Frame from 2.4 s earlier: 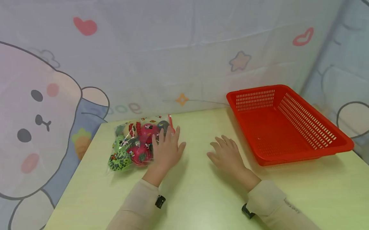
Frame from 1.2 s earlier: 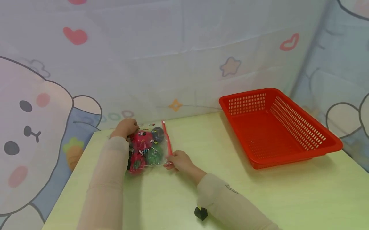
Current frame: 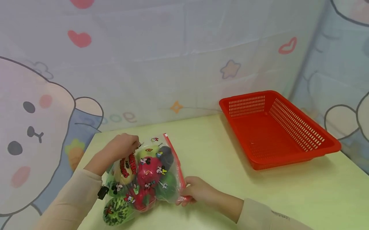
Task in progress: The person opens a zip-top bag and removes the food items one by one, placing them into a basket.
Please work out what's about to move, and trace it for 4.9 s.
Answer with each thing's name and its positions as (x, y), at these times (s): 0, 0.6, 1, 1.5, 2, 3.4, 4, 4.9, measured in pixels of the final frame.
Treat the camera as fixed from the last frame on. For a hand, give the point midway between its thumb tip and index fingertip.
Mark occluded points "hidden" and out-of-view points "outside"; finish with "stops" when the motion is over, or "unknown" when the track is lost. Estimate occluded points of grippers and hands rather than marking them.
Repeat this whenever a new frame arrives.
clear printed zip-top bag: (144, 178) (147, 183) (155, 180) (156, 177) (153, 181) (148, 179) (151, 179) (150, 174)
red bell pepper: (149, 170) (154, 170) (156, 166) stops
green lime: (167, 187) (168, 187) (169, 179) stops
left hand: (139, 144) (148, 147) (167, 136) (168, 140) (169, 138) (167, 133) (169, 133) (165, 129)
right hand: (179, 186) (186, 183) (183, 149) (169, 143) (170, 139) (179, 164) (181, 172) (185, 181)

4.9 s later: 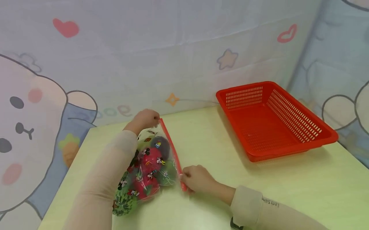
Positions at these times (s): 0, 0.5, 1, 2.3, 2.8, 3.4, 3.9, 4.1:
clear printed zip-top bag: (147, 169) (150, 166) (149, 170) (144, 164) (143, 165) (145, 164) (149, 162) (150, 160)
dark avocado: (160, 147) (160, 147) (160, 147) (160, 147) (170, 146) (172, 147) (190, 137) (204, 119)
left hand: (161, 123) (162, 123) (169, 131) (166, 142) (165, 143) (168, 146) (169, 145) (171, 143)
right hand: (182, 175) (183, 182) (185, 174) (184, 151) (165, 144) (166, 143) (186, 131) (199, 113)

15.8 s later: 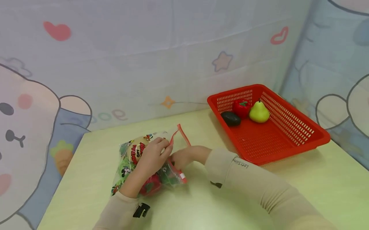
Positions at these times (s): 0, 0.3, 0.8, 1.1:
green lime: (170, 176) (168, 176) (174, 164) hidden

